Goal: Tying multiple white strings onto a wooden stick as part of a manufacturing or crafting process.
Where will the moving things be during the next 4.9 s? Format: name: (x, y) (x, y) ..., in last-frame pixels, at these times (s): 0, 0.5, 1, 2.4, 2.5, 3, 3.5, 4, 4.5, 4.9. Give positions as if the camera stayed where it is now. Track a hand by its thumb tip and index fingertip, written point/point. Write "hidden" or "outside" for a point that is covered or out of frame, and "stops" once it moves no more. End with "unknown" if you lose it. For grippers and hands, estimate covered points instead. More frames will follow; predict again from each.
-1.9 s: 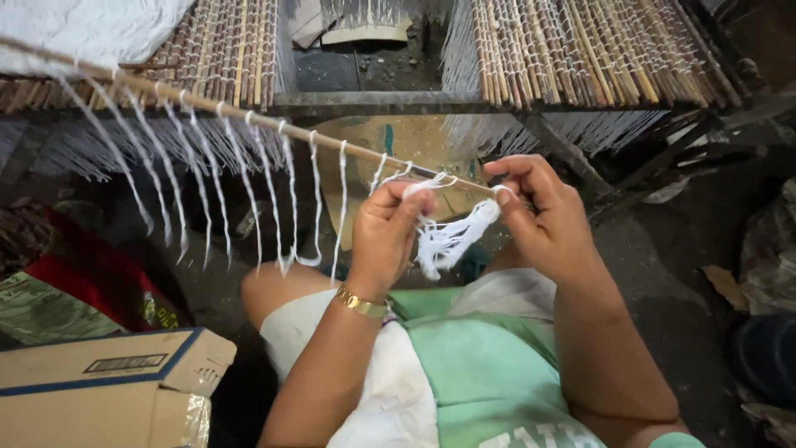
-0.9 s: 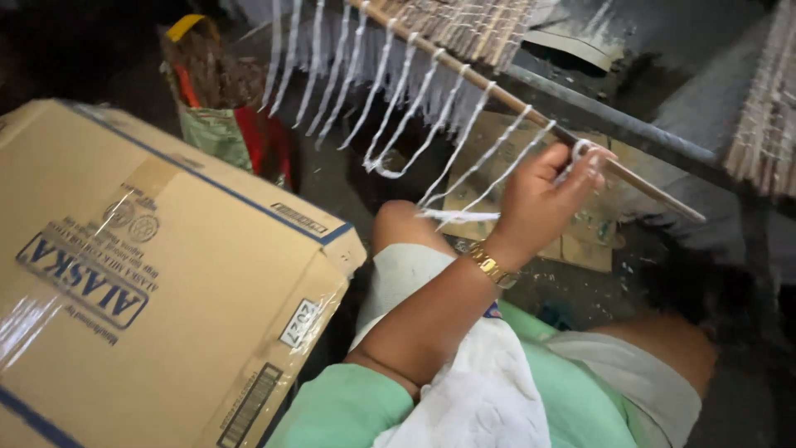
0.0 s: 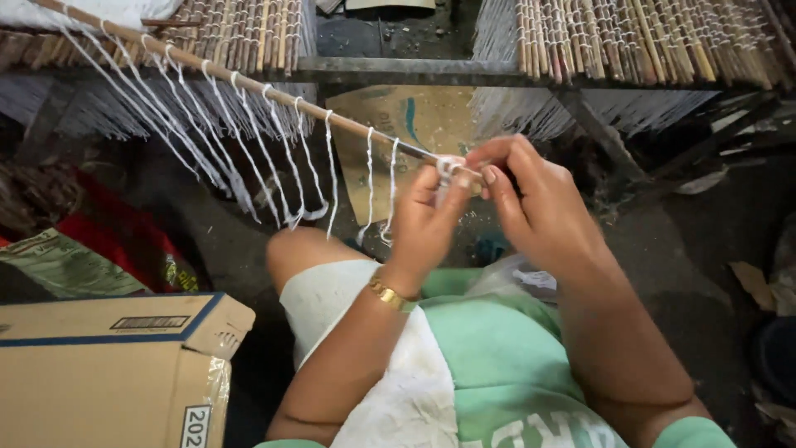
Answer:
wooden stick with hanging white strings: (274, 95) (302, 90) (303, 86) hidden hidden outside outside hidden hidden hidden
left hand: (465, 179)/(468, 170) (489, 190)/(489, 188) (498, 197)/(497, 182) (429, 228)/(430, 231) (431, 226)/(433, 228) (442, 225)/(443, 233) (441, 224)/(444, 231) (435, 225)/(439, 231) (437, 228)/(437, 236) (418, 234)/(414, 243)
right hand: (488, 167)/(473, 162) (511, 172)/(517, 166) (520, 162)/(521, 166) unknown

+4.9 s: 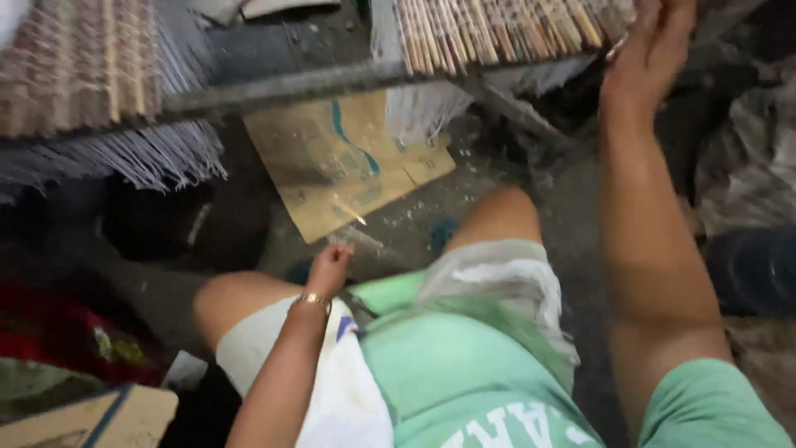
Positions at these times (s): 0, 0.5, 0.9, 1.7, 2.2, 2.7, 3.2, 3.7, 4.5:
bundle of white strings: (522, 271) (472, 276) (474, 275) (473, 272) (472, 270) (444, 237) (301, 274) (343, 242) (378, 223)
pale wooden stick: hidden (650, 290) (639, 331) (634, 337) (635, 350) (602, 251) (492, 204) (235, 195) (332, 192)
left hand: (351, 249)/(350, 259) (449, 292)/(456, 264) (446, 272)/(452, 276) (445, 267)/(451, 272) (446, 265)/(451, 271) (450, 242)/(438, 219) (229, 201)/(241, 181) (103, 191)/(107, 152) (368, 207)/(368, 196)
right hand: (660, 14)/outside (501, 286)/(497, 277) (494, 292)/(489, 291) (489, 296)/(484, 297) (487, 295)/(482, 299) (487, 242)/(497, 243) (544, 179)/(553, 188) (502, 214)/(488, 197) (419, 187)/(405, 182)

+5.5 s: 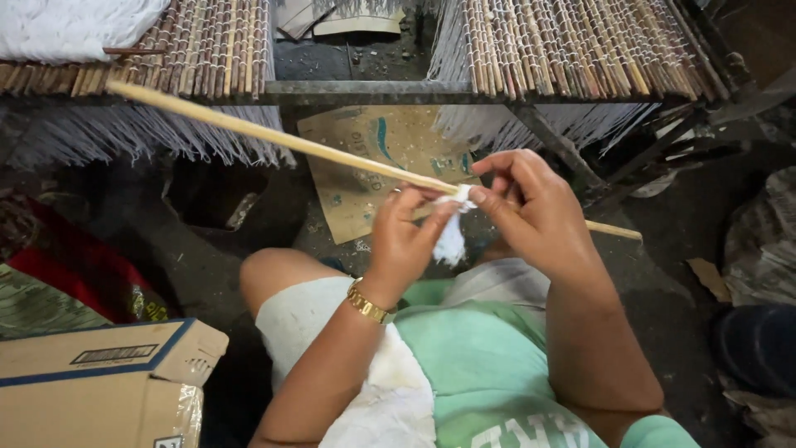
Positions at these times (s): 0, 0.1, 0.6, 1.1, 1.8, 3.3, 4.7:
bundle of white strings: (451, 229) (434, 233) (460, 227) (447, 227) (460, 224) (457, 236) (454, 228)
pale wooden stick: (392, 172) (409, 168) (402, 175) (410, 162) (405, 157) (415, 169) (419, 174)
left hand: (458, 205)/(444, 198) (435, 192)/(427, 189) (466, 213)/(469, 214) (444, 202)/(442, 190) (460, 219)/(442, 193) (457, 204)/(458, 199) (444, 199)/(449, 203)
right hand: (477, 194)/(476, 171) (480, 187)/(483, 165) (457, 205)/(468, 185) (497, 184)/(479, 187) (482, 179)/(485, 195) (462, 198)/(478, 193) (466, 195)/(489, 196)

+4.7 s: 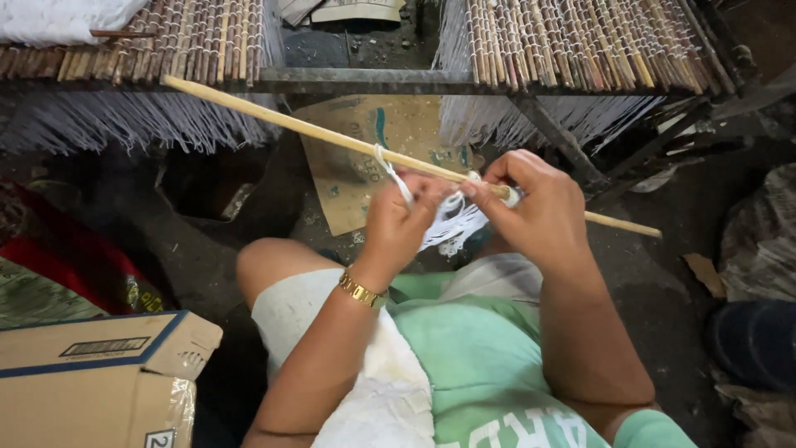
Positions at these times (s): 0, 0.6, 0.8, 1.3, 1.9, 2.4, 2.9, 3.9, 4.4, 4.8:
bundle of white strings: (455, 221) (455, 223) (458, 224) (455, 228) (480, 219) (461, 223) (498, 207) (476, 208) (478, 208) (477, 218)
pale wooden stick: (420, 165) (423, 163) (430, 162) (447, 149) (474, 167) (473, 157) (500, 129) (398, 145) (386, 149) (386, 143)
left hand: (446, 192)/(451, 195) (455, 193)/(460, 190) (425, 176)/(432, 184) (414, 164)/(413, 164) (381, 157)/(394, 179) (297, 141)/(312, 136) (321, 149)/(339, 162) (480, 205)/(476, 191) (475, 178)/(476, 184) (483, 200)/(476, 196)
right hand: (469, 187)/(491, 188) (464, 190)/(488, 187) (472, 184)/(498, 189) (485, 172)/(506, 178) (494, 176)/(519, 181) (493, 164)/(515, 169) (523, 136)/(555, 137) (507, 161)/(500, 169) (498, 173)/(499, 179) (499, 176)/(499, 178)

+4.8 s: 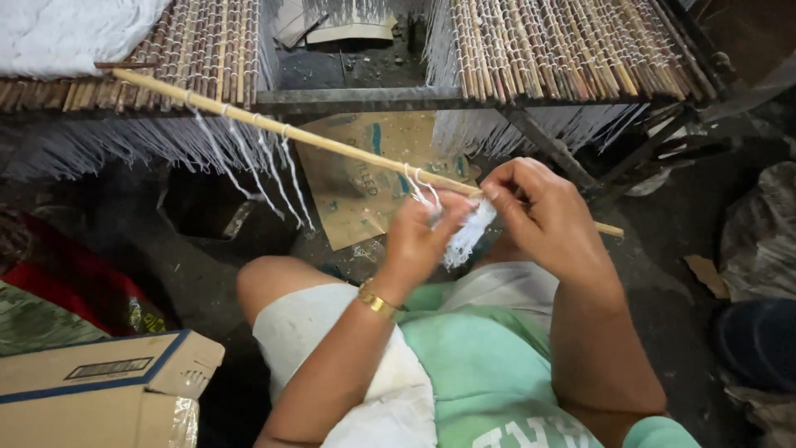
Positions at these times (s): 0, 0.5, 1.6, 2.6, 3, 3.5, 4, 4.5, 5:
bundle of white strings: (470, 229) (467, 229) (458, 228) (468, 223) (466, 227) (438, 228) (479, 203) (497, 199) (470, 226)
pale wooden stick: (378, 161) (381, 154) (382, 149) (389, 145) (384, 136) (381, 145) (455, 136) (466, 127) (352, 145)
left hand: (476, 212)/(469, 208) (434, 184)/(443, 190) (419, 180)/(407, 176) (384, 156)/(391, 164) (420, 176)/(400, 176) (328, 146)/(349, 159) (331, 155)/(353, 172) (434, 157)/(446, 143) (347, 155)/(377, 140)
right hand: (489, 189)/(490, 191) (491, 200)/(495, 189) (483, 189)/(489, 186) (490, 186)/(495, 178) (493, 175)/(497, 169) (465, 182)/(468, 172) (511, 152)/(517, 150) (523, 145)/(517, 140) (505, 181)/(491, 172)

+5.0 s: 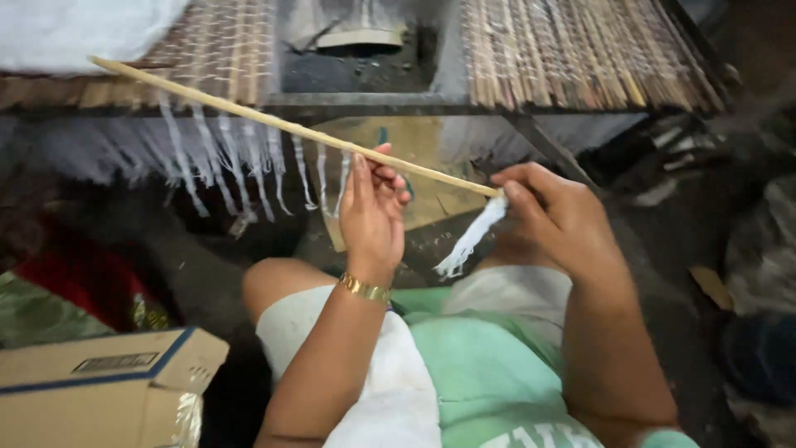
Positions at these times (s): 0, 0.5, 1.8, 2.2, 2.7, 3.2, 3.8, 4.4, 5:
bundle of white strings: (475, 233) (470, 237) (487, 244) (475, 238) (477, 242) (486, 243) (485, 244) (459, 253) (489, 182)
pale wooden stick: (361, 151) (339, 137) (428, 180) (422, 179) (394, 165) (332, 144) (311, 136) (313, 128) (397, 65)
left hand: (356, 159)/(385, 146) (473, 212)/(482, 207) (436, 213)/(426, 182) (378, 189)/(380, 194) (413, 204)/(410, 180) (414, 188)/(417, 197) (408, 188)/(412, 194) (361, 179)/(374, 172) (351, 208)/(367, 218)
right hand: (511, 189)/(497, 180) (493, 204)/(493, 187) (490, 206)/(483, 196) (489, 203)/(487, 199) (502, 207)/(501, 190) (510, 213)/(515, 201) (515, 208)/(524, 210) (492, 205)/(513, 216) (551, 112)/(563, 109)

